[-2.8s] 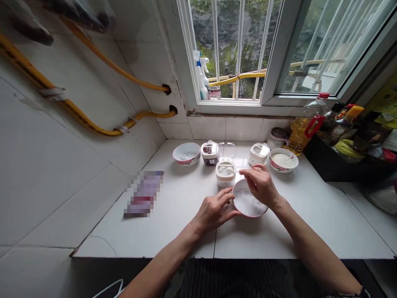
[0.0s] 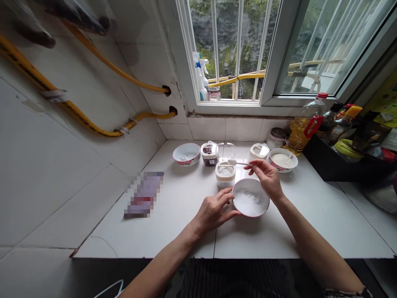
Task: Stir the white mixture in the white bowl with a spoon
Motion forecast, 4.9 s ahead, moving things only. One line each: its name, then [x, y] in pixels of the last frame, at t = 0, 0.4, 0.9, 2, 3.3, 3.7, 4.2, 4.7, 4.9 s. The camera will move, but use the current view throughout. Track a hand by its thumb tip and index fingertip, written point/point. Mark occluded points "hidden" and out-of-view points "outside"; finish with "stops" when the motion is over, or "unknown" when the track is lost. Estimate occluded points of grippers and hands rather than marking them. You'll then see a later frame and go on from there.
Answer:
small white plastic spoon: [239, 164] [242, 174] [244, 192] [247, 190] [243, 190] [245, 188] [247, 185] [235, 167] [235, 168]
right hand: [251, 166]/[248, 166] [254, 172]/[249, 174] [249, 183]/[246, 188] [254, 177]/[250, 181] [250, 181]/[247, 185] [254, 178]/[251, 180] [255, 174]/[253, 176] [247, 170]/[241, 167] [248, 172]/[240, 170]

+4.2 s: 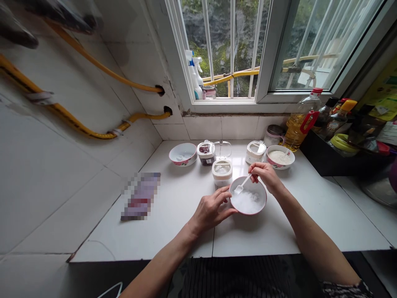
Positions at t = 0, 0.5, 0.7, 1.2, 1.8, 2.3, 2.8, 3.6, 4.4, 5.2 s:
small white plastic spoon: [244, 183] [231, 166] [232, 166] [240, 184] [241, 187] [242, 187] [244, 185] [243, 184] [234, 167] [244, 184]
right hand: [252, 172]/[250, 174] [244, 168]/[237, 165] [245, 170]/[236, 168] [247, 177]/[242, 181] [245, 180]/[241, 185] [249, 176]/[245, 180] [251, 174]/[247, 178] [251, 172]/[248, 175] [250, 167]/[244, 167] [253, 173]/[249, 176]

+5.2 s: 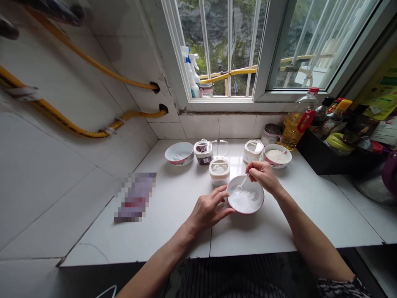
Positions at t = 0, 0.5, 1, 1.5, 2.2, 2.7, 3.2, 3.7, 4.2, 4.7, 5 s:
small white plastic spoon: [242, 183] [240, 187] [237, 189] [239, 183] [231, 167] [238, 185] [240, 186] [240, 185] [237, 175] [231, 166] [226, 168]
right hand: [250, 172]/[247, 175] [246, 177]/[243, 181] [244, 180]/[240, 183] [248, 172]/[245, 174] [242, 170]/[238, 172] [246, 177]/[243, 180] [249, 174]/[246, 177] [246, 176]/[244, 179] [248, 168]/[246, 168] [242, 168]/[237, 170] [235, 169]/[228, 173]

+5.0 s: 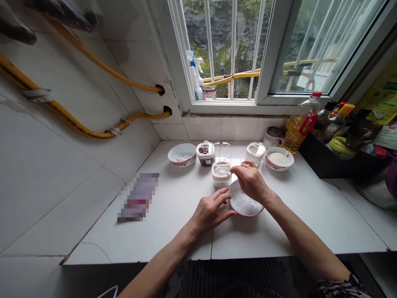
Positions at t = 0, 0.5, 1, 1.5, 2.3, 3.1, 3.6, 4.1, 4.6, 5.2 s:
small white plastic spoon: [228, 171] [230, 168] [244, 175] [237, 191] [248, 190] [244, 192] [244, 184] [232, 171] [243, 184] [241, 189]
right hand: [237, 171]/[230, 175] [240, 170]/[234, 173] [258, 167]/[254, 168] [244, 183]/[240, 189] [257, 179]/[251, 184] [252, 179]/[247, 183] [253, 173]/[250, 175] [243, 171]/[239, 171] [252, 174]/[249, 176] [247, 180]/[245, 182]

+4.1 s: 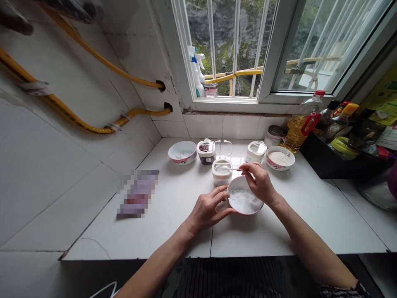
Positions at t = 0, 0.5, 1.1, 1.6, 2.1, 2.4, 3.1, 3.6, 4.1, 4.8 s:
small white plastic spoon: [233, 169] [244, 182] [241, 188] [242, 186] [243, 185] [244, 183] [234, 165] [243, 187] [243, 187] [235, 162]
right hand: [244, 169]/[240, 170] [253, 173]/[250, 175] [248, 179]/[245, 181] [250, 174]/[248, 176] [251, 174]/[249, 175] [253, 173]/[251, 174] [250, 166]/[246, 166] [249, 180]/[246, 183] [251, 175]/[249, 177] [248, 163]/[246, 162]

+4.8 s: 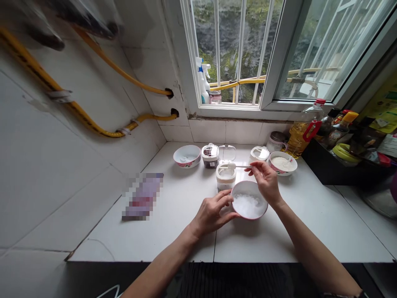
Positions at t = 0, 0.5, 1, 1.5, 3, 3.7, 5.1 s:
small white plastic spoon: [239, 166] [248, 185] [242, 192] [242, 192] [248, 191] [245, 180] [248, 194]
right hand: [251, 168]/[249, 167] [259, 175]/[255, 176] [250, 182]/[247, 184] [251, 183]/[247, 185] [255, 178]/[253, 180] [254, 173]/[252, 173] [254, 182]/[252, 184]

